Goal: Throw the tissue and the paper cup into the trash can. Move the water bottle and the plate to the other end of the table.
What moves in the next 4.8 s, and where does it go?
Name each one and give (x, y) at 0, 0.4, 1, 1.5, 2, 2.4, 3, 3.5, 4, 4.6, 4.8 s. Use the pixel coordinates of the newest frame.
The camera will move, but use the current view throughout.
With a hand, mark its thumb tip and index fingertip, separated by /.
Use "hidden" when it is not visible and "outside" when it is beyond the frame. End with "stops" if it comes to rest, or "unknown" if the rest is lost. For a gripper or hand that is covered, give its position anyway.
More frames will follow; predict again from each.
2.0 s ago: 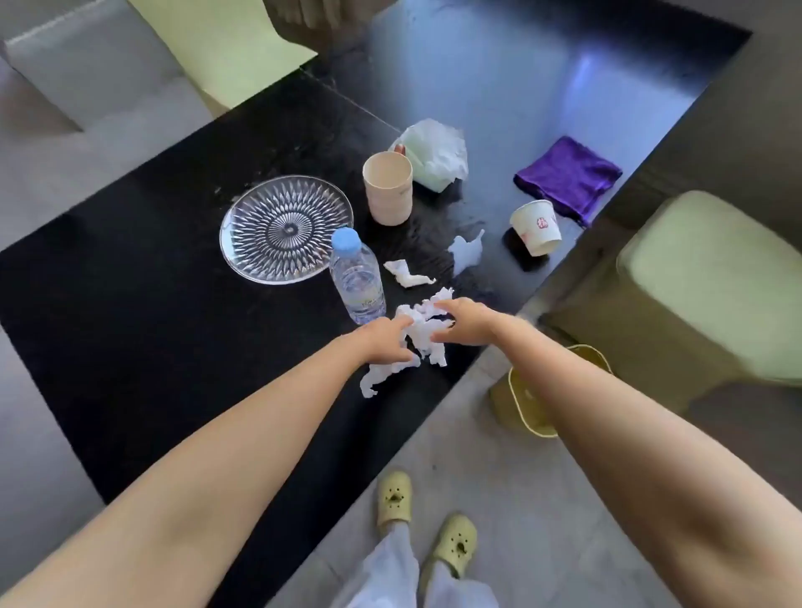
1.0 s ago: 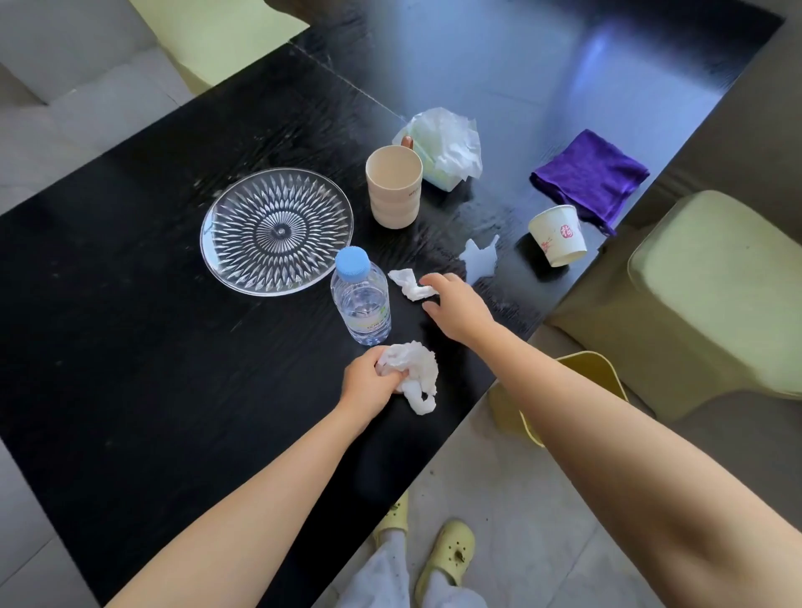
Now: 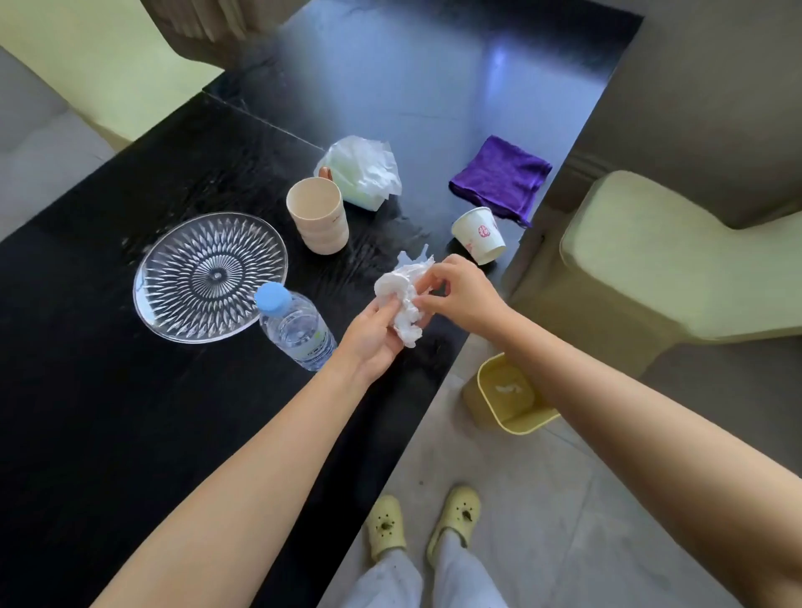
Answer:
crumpled white tissue wad: (402, 298) (426, 282) (518, 251) (578, 281) (534, 346) (520, 367) (500, 397) (500, 397) hidden hidden hidden
white paper cup with red logo: (479, 236) (476, 234) (524, 275) (569, 300) (543, 361) (507, 384) (493, 384) (493, 384) hidden hidden hidden
clear water bottle with blue cap: (296, 328) (296, 328) (296, 328) (296, 328) (296, 328) (296, 328) (296, 328) (296, 328) (296, 328) (279, 335) (240, 335)
left hand: (398, 291)/(417, 285) (431, 285)/(433, 284) (516, 259)/(518, 241) (577, 276)/(563, 287) (512, 283)/(500, 250) (508, 290)/(502, 248) (509, 292)/(505, 247) (496, 299)/(491, 262) (319, 344)/(280, 351) (271, 302)/(238, 295) (228, 304)/(202, 302)
right hand: (412, 298)/(418, 292) (468, 236)/(503, 219) (509, 296)/(517, 254) (552, 312)/(562, 282) (529, 364)/(546, 358) (511, 380)/(528, 383) (520, 356)/(526, 346) (521, 288)/(522, 275) (374, 319)/(373, 293) (277, 359)/(262, 317) (292, 315)/(290, 292)

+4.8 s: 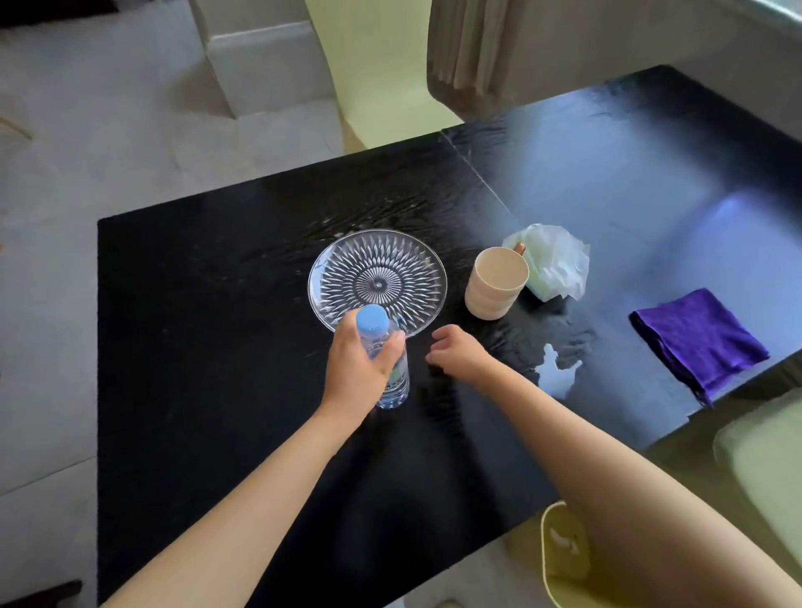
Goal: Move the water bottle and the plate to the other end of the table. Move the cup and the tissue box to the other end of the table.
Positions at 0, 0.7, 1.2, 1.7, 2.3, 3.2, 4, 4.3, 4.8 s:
clear water bottle with blue cap: (385, 357) (336, 289) (426, 158) (594, 155) (593, 209) (609, 199) (622, 189) stops
clear patterned glass plate: (377, 283) (376, 248) (495, 128) (673, 145) (668, 220) (665, 195) stops
left hand: (399, 332)/(378, 317) (341, 232)/(323, 226) (487, 60)/(447, 69) (685, 83)/(639, 94) (650, 169)/(624, 162) (664, 165)/(620, 155) (526, 269)/(499, 240) (523, 300)/(499, 243) (519, 289)/(503, 249)
right hand: (428, 359)/(434, 336) (431, 241)/(424, 250) (580, 139)/(569, 137) (735, 178)/(736, 167) (715, 247)/(711, 242) (689, 235)/(695, 232) (546, 269)/(558, 242) (534, 291)/(544, 257) (576, 270)/(570, 265)

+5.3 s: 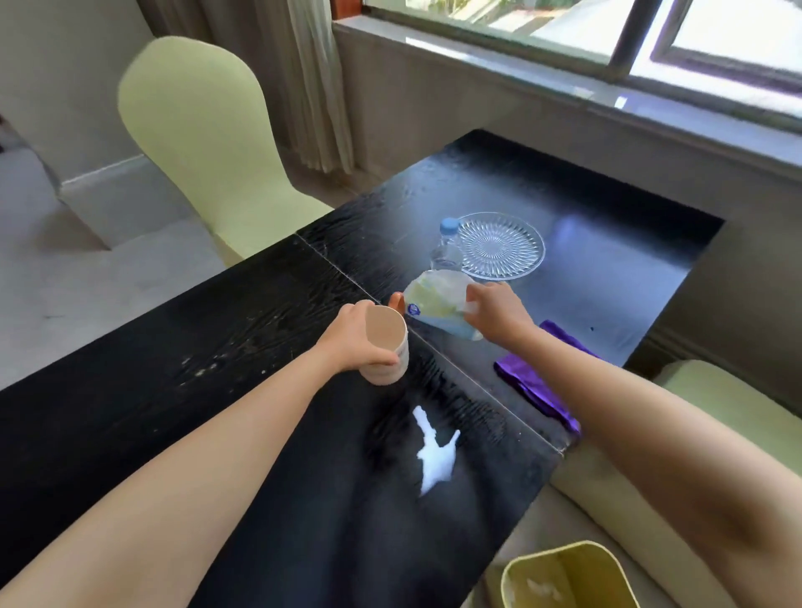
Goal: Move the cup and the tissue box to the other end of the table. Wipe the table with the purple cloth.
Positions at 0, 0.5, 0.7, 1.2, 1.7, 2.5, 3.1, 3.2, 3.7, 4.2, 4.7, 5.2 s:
beige mug with orange handle: (383, 343) (488, 282) (533, 269) (563, 283) (564, 274) stops
green and white soft tissue pack: (442, 303) (571, 239) (616, 230) (621, 285) (621, 292) (630, 285) stops
purple cloth: (541, 376) (541, 376) (541, 376) (541, 376) (541, 376) (544, 363) (437, 499) (430, 476) (430, 443) (413, 411) (471, 432) (449, 509)
left hand: (397, 359)/(378, 314) (514, 293)/(484, 245) (559, 273)/(524, 224) (586, 287)/(558, 253) (560, 290)/(536, 270) (533, 367)/(523, 354) (404, 497)/(410, 482) (398, 466)/(400, 454) (316, 469)/(289, 442) stops
right hand: (468, 306)/(470, 300) (615, 247)/(616, 237) (663, 235)/(662, 232) (651, 288)/(652, 287) (627, 308)/(643, 289) (555, 343)/(558, 345) (466, 453)/(468, 452) (461, 434)/(467, 434) (395, 481)/(403, 421) (389, 422)/(386, 393) (459, 440)/(448, 415) (412, 525)/(425, 483)

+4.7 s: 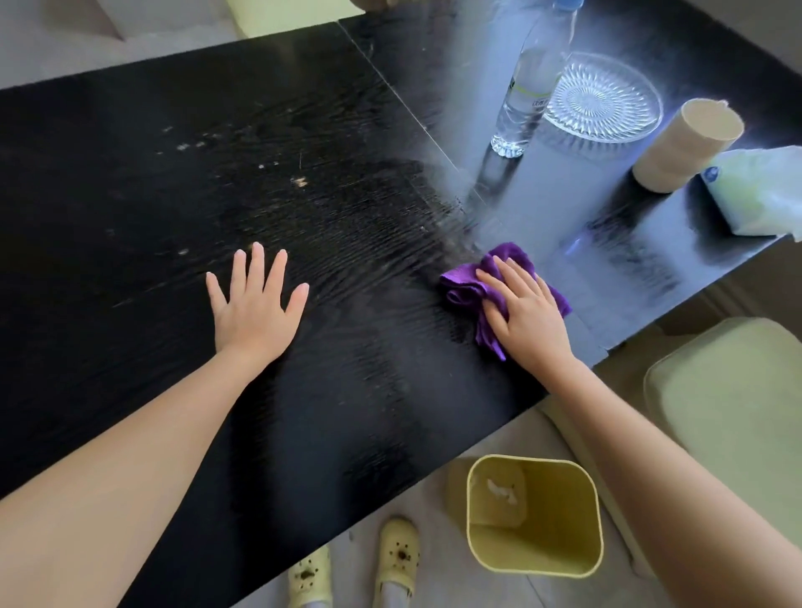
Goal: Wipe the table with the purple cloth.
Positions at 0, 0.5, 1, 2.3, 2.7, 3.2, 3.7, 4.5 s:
purple cloth: (504, 295) (451, 370) (440, 291) (486, 304) (417, 382) (383, 248) (341, 168) (344, 426)
left hand: (301, 285)/(277, 250) (301, 285)/(275, 250) (301, 286)/(276, 250) (301, 284)/(278, 248) (247, 301)/(248, 259) (211, 296)/(209, 253) (215, 297)/(211, 255) (150, 373)/(165, 314)
right hand: (486, 299)/(479, 274) (402, 373)/(430, 337) (408, 295)/(415, 265) (455, 299)/(467, 275) (375, 368)/(407, 339) (350, 232)/(376, 210) (310, 155)/(326, 137) (299, 433)/(322, 394)

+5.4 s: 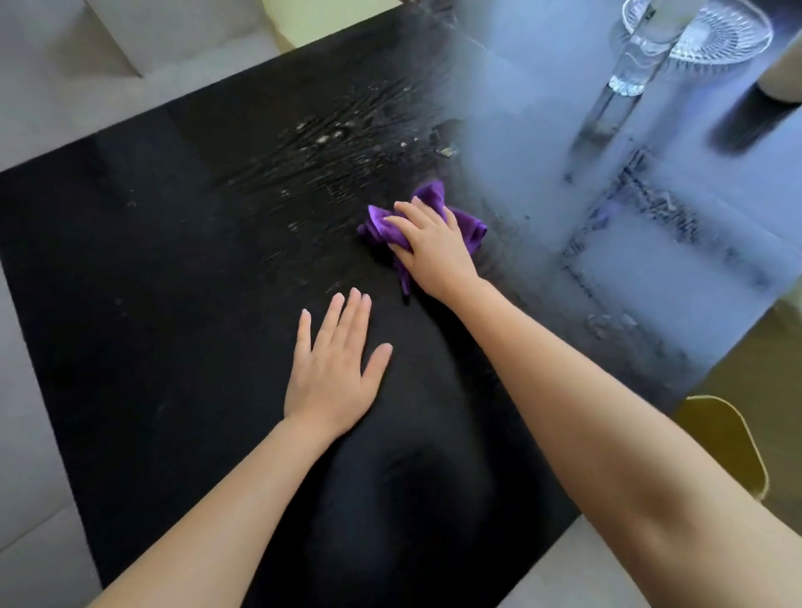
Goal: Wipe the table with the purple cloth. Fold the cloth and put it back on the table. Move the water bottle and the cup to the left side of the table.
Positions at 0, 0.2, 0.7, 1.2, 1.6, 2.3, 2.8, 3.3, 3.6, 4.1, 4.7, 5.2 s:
clear water bottle with blue cap: (654, 35) (654, 35) (654, 35) (654, 35) (654, 35) (654, 35) (654, 35) (654, 35) (654, 35) (654, 35) (654, 35) (666, 7)
beige mug with orange handle: (786, 73) (786, 73) (786, 73) (786, 73) (786, 73) (786, 73) (786, 73) (786, 73) (786, 73) (786, 73) outside (796, 38)
purple cloth: (424, 231) (450, 321) (508, 487) (541, 521) outside outside outside outside outside (751, 188) stops
left hand: (382, 342)/(360, 292) (359, 325)/(340, 288) (488, 469)/(487, 419) (569, 505)/(555, 495) outside outside outside outside outside (740, 167)/(733, 166) (698, 39)/(617, 8) (699, 12)/outside
right hand: (393, 243)/(389, 219) (422, 358)/(411, 323) (528, 497)/(510, 433) (583, 495)/(591, 447) outside unknown

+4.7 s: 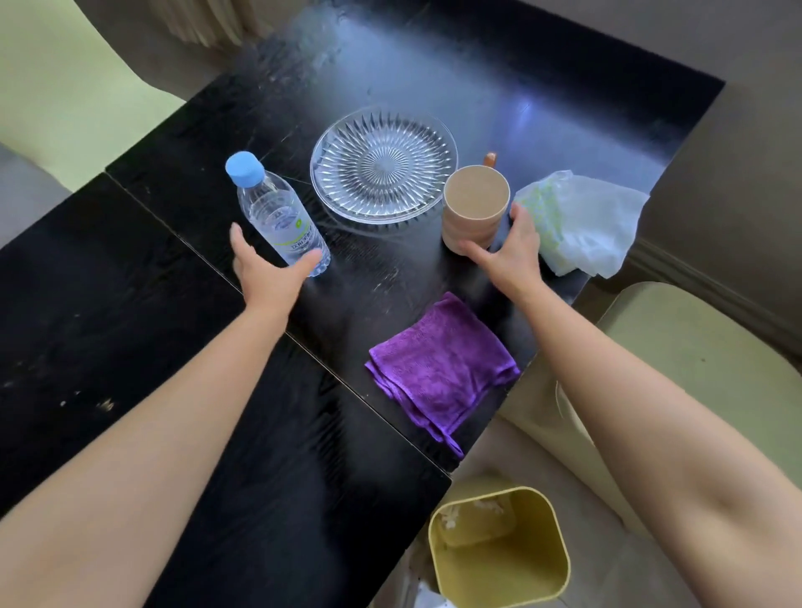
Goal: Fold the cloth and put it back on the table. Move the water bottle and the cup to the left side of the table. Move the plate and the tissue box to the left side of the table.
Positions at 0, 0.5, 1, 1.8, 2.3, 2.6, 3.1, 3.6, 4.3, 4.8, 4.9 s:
clear water bottle with blue cap: (279, 217) (267, 238) (69, 362) outside outside outside stops
clear patterned glass plate: (383, 165) (383, 165) (383, 165) (383, 165) (383, 165) (383, 165) (383, 165) (383, 165) (384, 166) (354, 191) (331, 215)
beige mug with orange handle: (475, 209) (440, 212) (224, 306) (55, 439) (34, 446) stops
green and white soft tissue pack: (580, 223) (580, 223) (580, 223) (580, 223) (580, 223) (580, 223) (580, 223) (580, 223) (553, 220) (515, 196) (484, 191)
left hand: (321, 252)/(238, 226) (296, 242)/(245, 218) (93, 363)/(24, 356) outside outside outside (99, 419)/(113, 425) (339, 264)/(335, 271) (372, 209)/(366, 209) (325, 237)/(324, 221) (298, 264)/(297, 251)
right hand: (454, 239)/(506, 212) (416, 232)/(455, 195) (201, 346)/(222, 286) (12, 508)/(63, 423) outside/(54, 436) (70, 493)/(103, 420) (190, 389)/(250, 373) (464, 249)/(492, 253) (532, 247)/(583, 203) (512, 218)/(541, 186) (480, 212)/(510, 177)

